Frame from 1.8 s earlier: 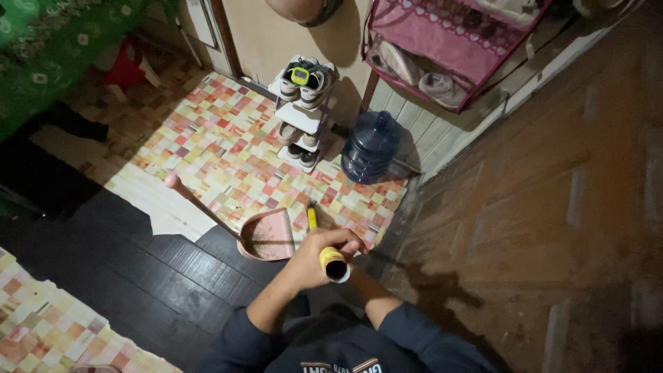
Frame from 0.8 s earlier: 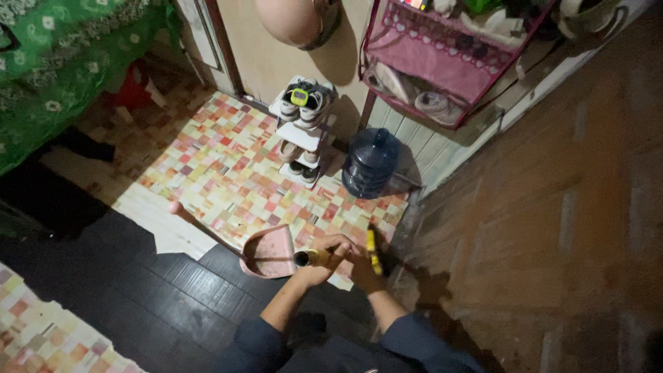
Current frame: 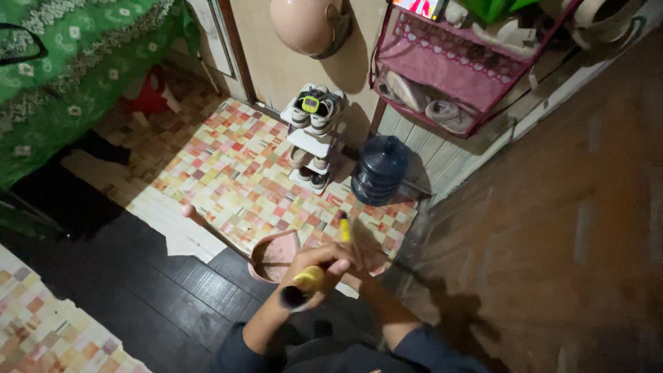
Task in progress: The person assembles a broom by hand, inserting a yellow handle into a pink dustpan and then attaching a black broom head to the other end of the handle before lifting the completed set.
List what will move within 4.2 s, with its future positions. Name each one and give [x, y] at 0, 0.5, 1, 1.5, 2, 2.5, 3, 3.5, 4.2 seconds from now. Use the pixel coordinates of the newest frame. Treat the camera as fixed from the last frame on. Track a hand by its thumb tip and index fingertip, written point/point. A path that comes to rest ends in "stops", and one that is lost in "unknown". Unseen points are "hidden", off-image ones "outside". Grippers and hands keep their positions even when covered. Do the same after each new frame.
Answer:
yellow broom with black bristles: [323, 263] [326, 266] [286, 269] [276, 257] [312, 274] [214, 233] [58, 282] [84, 291] [140, 307]
pink long-handled dustpan: [272, 256] [272, 256] [272, 256] [272, 256] [272, 256] [272, 256] [251, 256] [254, 264] [300, 294]
left hand: [348, 261]/[353, 268] [332, 260]/[335, 266] [276, 263]/[283, 271] [280, 254]/[289, 255] [317, 265]/[323, 270] [209, 246]/[222, 217] [53, 300]/[91, 256] [86, 303]/[113, 267] [150, 314]/[169, 287]
right hand: [324, 265]/[320, 244] [323, 263]/[320, 248] [287, 265]/[293, 266] [291, 257]/[293, 253] [313, 272]/[316, 266] [245, 273]/[248, 257] [201, 216]/[209, 192] [227, 230]/[241, 227] [365, 295]/[358, 286]

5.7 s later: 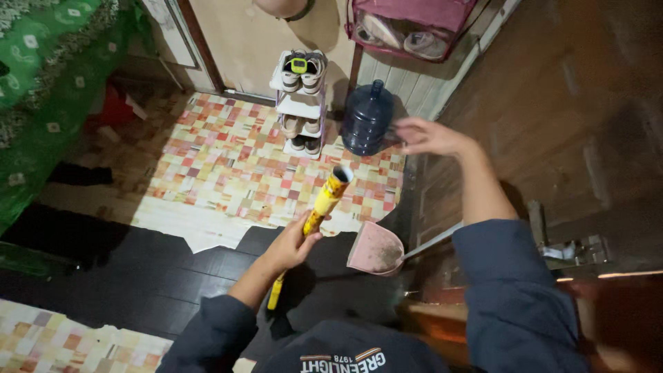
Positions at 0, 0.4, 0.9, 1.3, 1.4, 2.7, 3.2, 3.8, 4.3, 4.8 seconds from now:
yellow broom with black bristles: [306, 230] [286, 227] [301, 248] [368, 257] [377, 262] [350, 260] [354, 251] [288, 231] [374, 231] [295, 226]
left hand: [318, 234]/[324, 213] [299, 239]/[300, 220] [319, 261]/[326, 231] [378, 276]/[393, 241] [384, 279]/[402, 244] [351, 268]/[361, 251] [352, 262]/[357, 247] [302, 240]/[310, 226] [374, 247]/[384, 231] [309, 236]/[307, 222]
right hand: [404, 160]/[395, 132] [308, 204]/[322, 216] [333, 241]/[331, 251] [359, 265]/[361, 269] [364, 268]/[366, 271] [370, 265]/[358, 266] [446, 254]/[439, 225] [322, 228]/[313, 225] [357, 236]/[345, 230] [349, 237]/[340, 233]

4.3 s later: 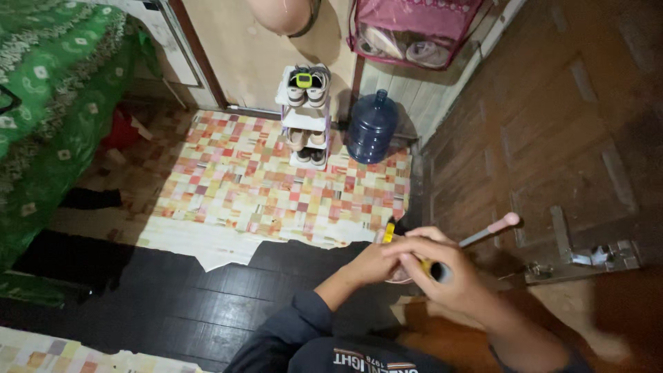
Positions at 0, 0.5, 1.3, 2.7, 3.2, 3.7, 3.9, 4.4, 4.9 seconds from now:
yellow broom with black bristles: [408, 252] [324, 250] [377, 267] [337, 255] [416, 258] [321, 232] [288, 229] [346, 226] [371, 230]
left hand: [404, 266]/[412, 249] [336, 258]/[333, 244] [378, 275]/[386, 262] [347, 263]/[347, 248] [418, 270]/[417, 250] [327, 241]/[327, 226] [303, 234]/[300, 227] [350, 231]/[353, 221] [374, 233]/[372, 223]
right hand: [400, 262]/[388, 256] [385, 260]/[376, 257] [384, 292]/[376, 289] [377, 260]/[369, 257] [422, 248]/[410, 244] [362, 213]/[352, 210] [331, 213]/[324, 211] [377, 200]/[367, 196] [346, 187]/[336, 187]

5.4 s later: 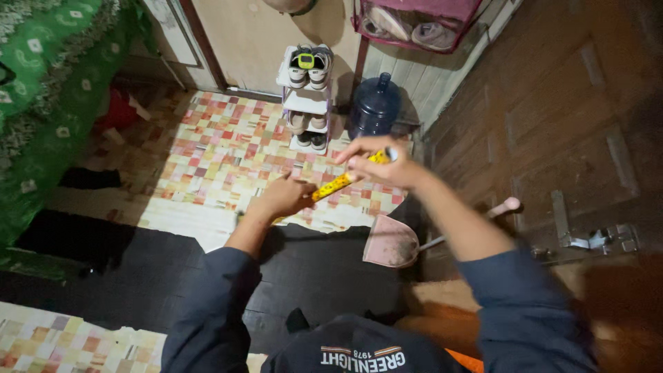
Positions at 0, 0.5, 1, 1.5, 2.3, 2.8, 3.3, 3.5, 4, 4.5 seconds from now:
yellow broom with black bristles: [311, 197] [318, 221] [385, 218] [340, 212] [356, 223] [400, 230] [294, 233] [295, 246] [394, 237] [400, 246]
left hand: [312, 206]/[313, 195] [320, 228]/[322, 217] [391, 222]/[392, 211] [344, 222]/[347, 205] [354, 232]/[355, 218] [399, 242]/[398, 221] [305, 238]/[302, 232] [305, 247]/[305, 240] [387, 244]/[393, 237] [395, 255]/[400, 239]
right hand: [350, 166]/[340, 164] [347, 214]/[338, 213] [377, 197]/[369, 198] [380, 199]/[367, 197] [369, 218]/[361, 218] [406, 228]/[393, 221] [341, 242]/[333, 240] [332, 254]/[325, 253] [404, 249]/[394, 246] [452, 260]/[440, 259]

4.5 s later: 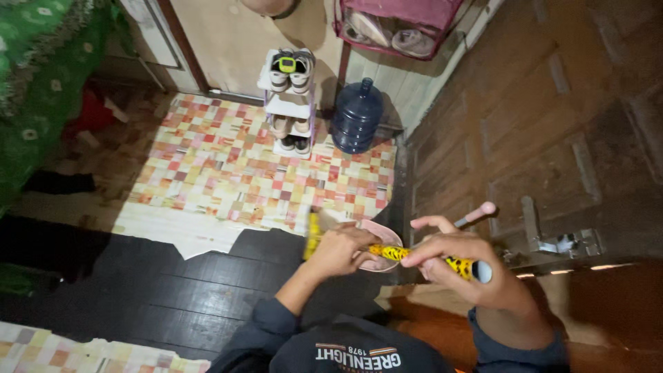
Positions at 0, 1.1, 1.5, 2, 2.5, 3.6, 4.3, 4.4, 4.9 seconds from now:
yellow broom with black bristles: [375, 250] [320, 243] [394, 234] [300, 212] [347, 217] [302, 209] [311, 210] [331, 211] [391, 217]
left hand: [373, 258]/[378, 242] [326, 253]/[332, 239] [396, 251]/[399, 234] [310, 220]/[311, 213] [350, 228]/[351, 217] [309, 217]/[309, 208] [318, 223]/[326, 210] [333, 227]/[342, 214] [389, 234]/[395, 218]
right hand: [423, 263]/[411, 262] [325, 253]/[317, 251] [421, 234]/[410, 219] [360, 214]/[351, 208] [387, 205]/[379, 202] [361, 209]/[353, 205] [332, 195]/[322, 195] [345, 195]/[335, 194] [402, 202]/[387, 189]

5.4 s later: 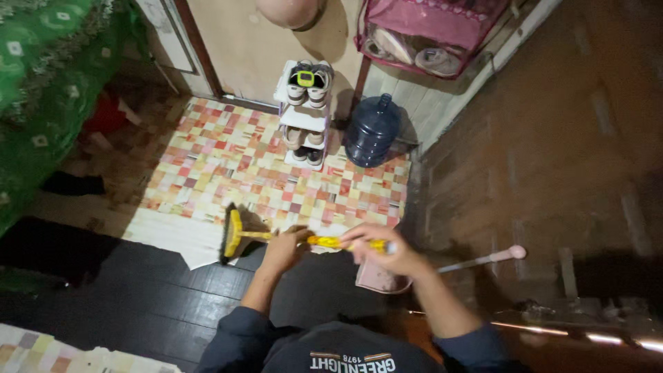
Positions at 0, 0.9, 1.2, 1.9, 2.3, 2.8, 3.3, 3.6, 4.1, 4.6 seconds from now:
yellow broom with black bristles: [302, 239] [385, 259] [409, 259] [280, 240] [312, 245] [413, 274] [360, 251] [301, 249] [378, 259] [379, 285]
left hand: [311, 246]/[313, 236] [378, 270]/[386, 256] [404, 269]/[406, 253] [293, 248]/[288, 233] [321, 258]/[325, 239] [408, 287]/[413, 270] [364, 257]/[362, 242] [309, 260]/[299, 234] [364, 276]/[377, 242] [371, 287]/[373, 270]
right hand: [355, 247]/[344, 241] [393, 247]/[381, 241] [429, 244]/[421, 234] [331, 234]/[323, 229] [359, 238]/[349, 233] [441, 264]/[431, 252] [451, 234]/[440, 216] [343, 243]/[334, 235] [411, 241]/[398, 232] [389, 288]/[381, 284]

